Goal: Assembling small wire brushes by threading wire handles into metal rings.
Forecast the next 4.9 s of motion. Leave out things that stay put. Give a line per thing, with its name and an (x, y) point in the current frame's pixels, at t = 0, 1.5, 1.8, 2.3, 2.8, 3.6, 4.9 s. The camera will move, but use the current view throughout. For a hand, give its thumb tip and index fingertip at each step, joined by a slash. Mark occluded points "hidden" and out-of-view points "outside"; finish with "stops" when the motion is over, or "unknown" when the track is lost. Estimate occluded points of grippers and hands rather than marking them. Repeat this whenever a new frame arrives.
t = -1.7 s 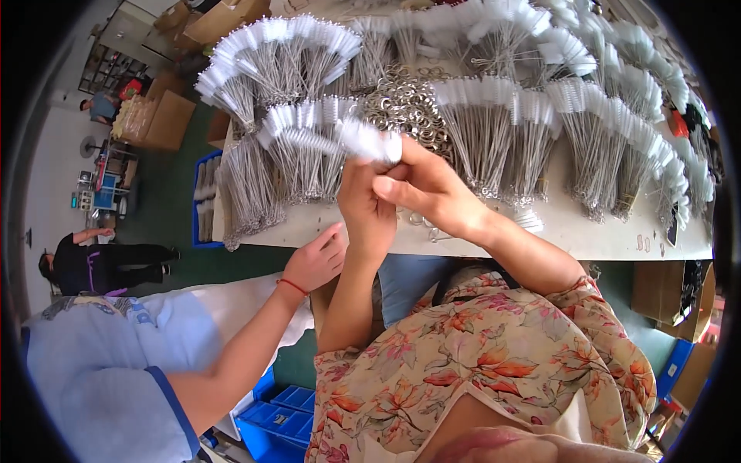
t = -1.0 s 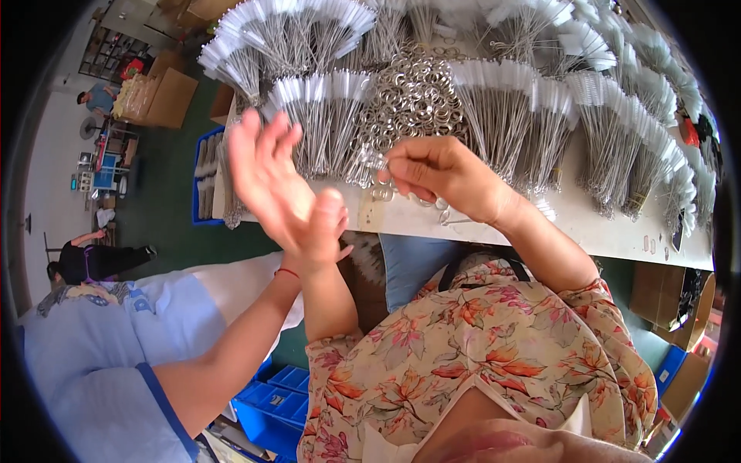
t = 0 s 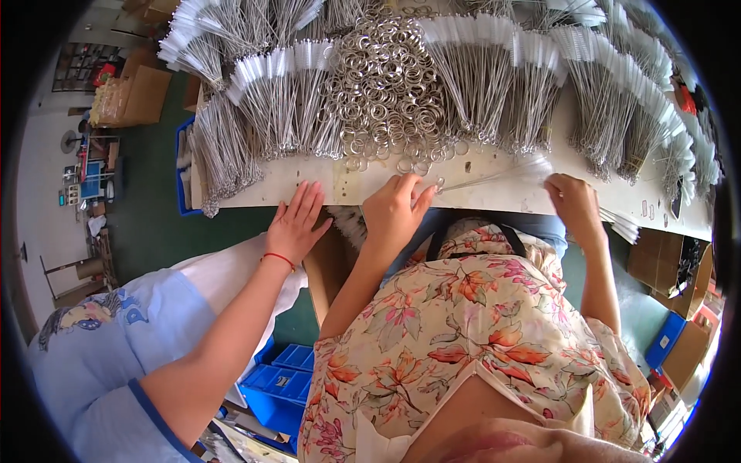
bunch of white wire brushes: (602, 215) (387, 197) (384, 190) (357, 146) (353, 150) (353, 132) (344, 132)
bunch of white wire brushes: (492, 177) (369, 188) (363, 179) (368, 172) (351, 162) (356, 142) (342, 136)
metal ring: (433, 188) (362, 181) (354, 163) (352, 154) (336, 141) (330, 108) (290, 66)
left hand: (433, 192)/(418, 186) (355, 187)/(360, 154) (343, 179)/(339, 138) (340, 162)/(328, 125) (327, 136)/(327, 108) (315, 103)/(329, 95) (266, 69)/(302, 50)
right hand: (552, 187)/(555, 191) (400, 198)/(397, 205) (396, 192)/(392, 202) (374, 146)/(360, 148) (369, 145)/(361, 137) (360, 106)/(351, 107) (310, 39)/(301, 57)

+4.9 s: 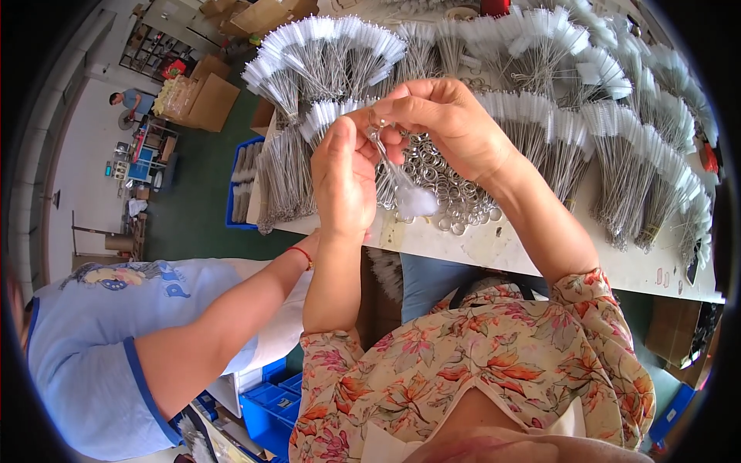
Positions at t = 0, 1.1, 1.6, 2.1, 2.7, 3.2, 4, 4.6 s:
bunch of white wire brushes: (403, 183) (364, 261) hidden hidden hidden hidden hidden hidden
bunch of white wire brushes: (403, 185) (364, 261) hidden hidden hidden hidden hidden hidden
bunch of white wire brushes: hidden hidden hidden hidden (362, 11) (390, 35) (413, 91) (389, 154)
left hand: (354, 124)/(380, 114) (342, 251)/(368, 234) (399, 285)/(402, 292) (308, 52)/(298, 52) (365, 22)/(365, 30) (399, 50)/(394, 54) (428, 116)/(436, 111) (398, 177)/(415, 172)
right hand: (389, 109)/(380, 120) (466, 226)/(460, 235) (474, 197)/(467, 207) (551, 112)/(545, 113) (546, 39)/(553, 45) (639, 46)/(635, 48) (637, 94)/(641, 98) (661, 90)/(665, 90)

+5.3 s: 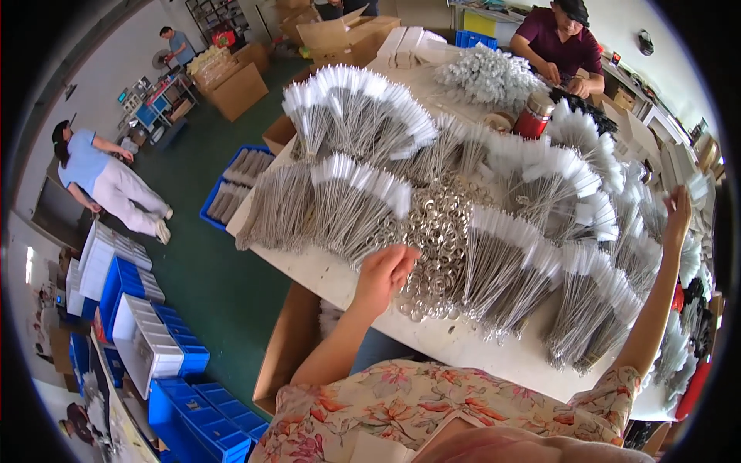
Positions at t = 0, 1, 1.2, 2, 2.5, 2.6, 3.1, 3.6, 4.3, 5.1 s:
bunch of white wire brushes: (404, 231) (448, 310) (440, 328) (456, 316) (466, 331) (496, 334) (442, 307) (424, 317) (425, 294) (468, 337)
metal ring: hidden hidden hidden (427, 262) (443, 292) (436, 304) (428, 306) (427, 303) (424, 302) (410, 322)
left hand: (402, 247)/(420, 250) (436, 286)/(426, 231) (445, 346)/(457, 307) (429, 262)/(433, 259) (437, 290)/(446, 279) (433, 296)/(444, 287) (424, 308)/(435, 287) (422, 306)/(430, 285) (420, 300)/(427, 277) (372, 213)/(370, 208)
right hand: (679, 197)/(671, 195) (464, 292)/(454, 291) (446, 332)/(442, 331) (461, 315)/(458, 312) (446, 315)/(443, 310) (442, 328)/(443, 316) (450, 316)/(445, 309) (440, 317)/(435, 311) (440, 301)/(429, 297) (422, 332)/(420, 326)

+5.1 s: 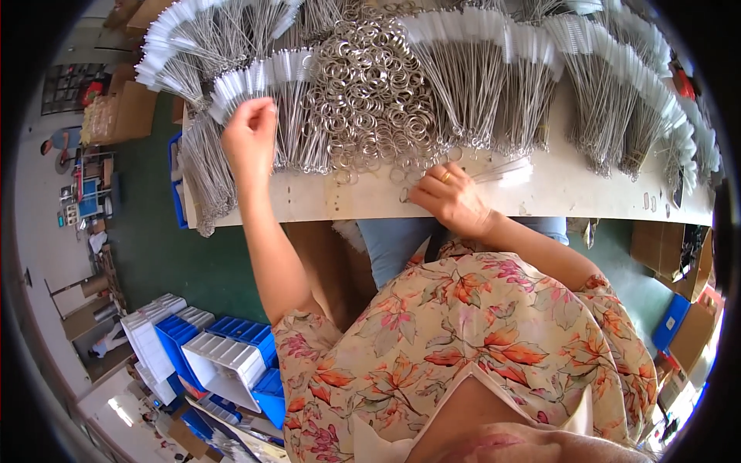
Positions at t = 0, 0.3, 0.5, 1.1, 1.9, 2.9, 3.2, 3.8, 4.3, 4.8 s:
bunch of white wire brushes: (484, 176) (468, 183) (468, 183) (468, 183) (468, 183) (468, 183) (468, 183) (468, 183) (473, 176) (489, 183)
bunch of white wire brushes: hidden hidden hidden (175, 143) (144, 167) (467, 84) (478, 191) (463, 169) (611, 197) (491, 190)
left hand: (286, 108)/(281, 104) (253, 102)/(245, 107) (250, 113)/(245, 116) (192, 145)/(187, 155) (157, 172)/(158, 164) (487, 102)/(493, 89) (486, 145)/(496, 132) (467, 189)/(461, 154) (408, 194)/(399, 191) (396, 184)/(403, 170)
right hand: (428, 198)/(421, 192) (462, 150)/(462, 143) (498, 81)/(502, 74) (629, 70)/(625, 59) unknown

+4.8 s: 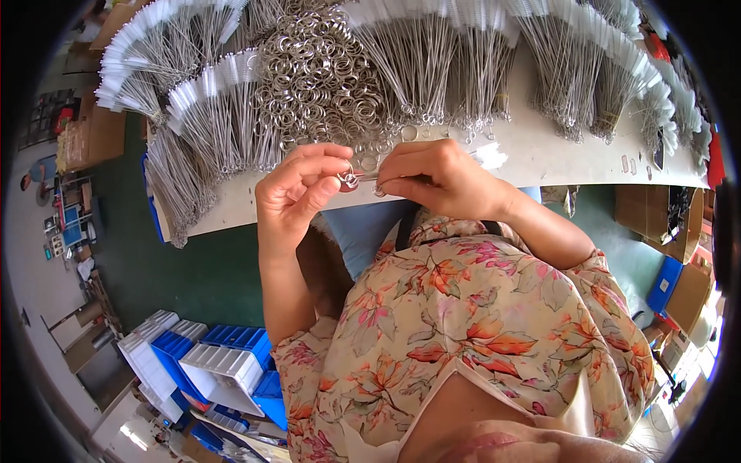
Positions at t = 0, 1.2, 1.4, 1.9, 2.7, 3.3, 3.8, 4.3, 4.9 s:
bunch of white wire brushes: (446, 166) (353, 163) (348, 151) (353, 160) (260, 175) (264, 316) (333, 214) hidden hidden
metal ring: (347, 178) (332, 143) (327, 138) (320, 152) (202, 183) hidden hidden hidden hidden
bunch of white wire brushes: (446, 174) (372, 162) (369, 155) (350, 160) (237, 201) (262, 318) (329, 217) hidden hidden
left hand: (340, 178)/(345, 163) (325, 146)/(315, 109) (321, 136)/(318, 108) (310, 138)/(314, 129) (187, 163)/(207, 146) (222, 308)/(228, 300) (350, 196)/(344, 190) (176, 222)/(173, 217) (184, 36)/(176, 43)
right hand: (392, 188)/(388, 185) (357, 144)/(354, 143) (365, 152)/(357, 144) (352, 142)/(344, 138) (255, 178)/(243, 144) (340, 205)/(345, 205) (360, 186)/(364, 186) (368, 174)/(363, 168) outside

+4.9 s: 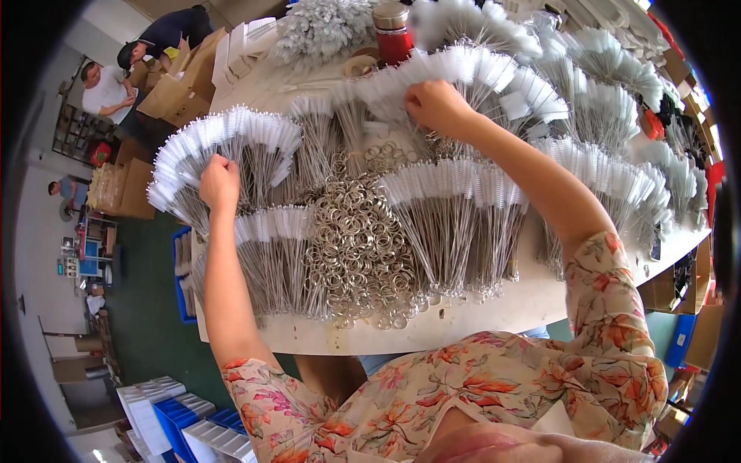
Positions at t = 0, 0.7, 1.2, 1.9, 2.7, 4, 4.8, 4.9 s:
bunch of white wire brushes: hidden (286, 126) (297, 123) (212, 119) (302, 214) (435, 318) (536, 289) (535, 296)
left hand: (232, 161)/(224, 166) (299, 142)/(290, 145) (304, 138)/(293, 145) (258, 126)/(262, 119) (309, 239)/(331, 238) (395, 314)/(370, 306) (394, 293)/(387, 283) (398, 286)/(392, 280)
right hand: (411, 108)/(413, 106) (516, 13)/(509, 16) (543, 97)/(545, 93) (617, 81)/(622, 83) (615, 81)/(618, 81) (422, 259)/(412, 272) (490, 313)/(487, 313) (488, 314)/(485, 316)

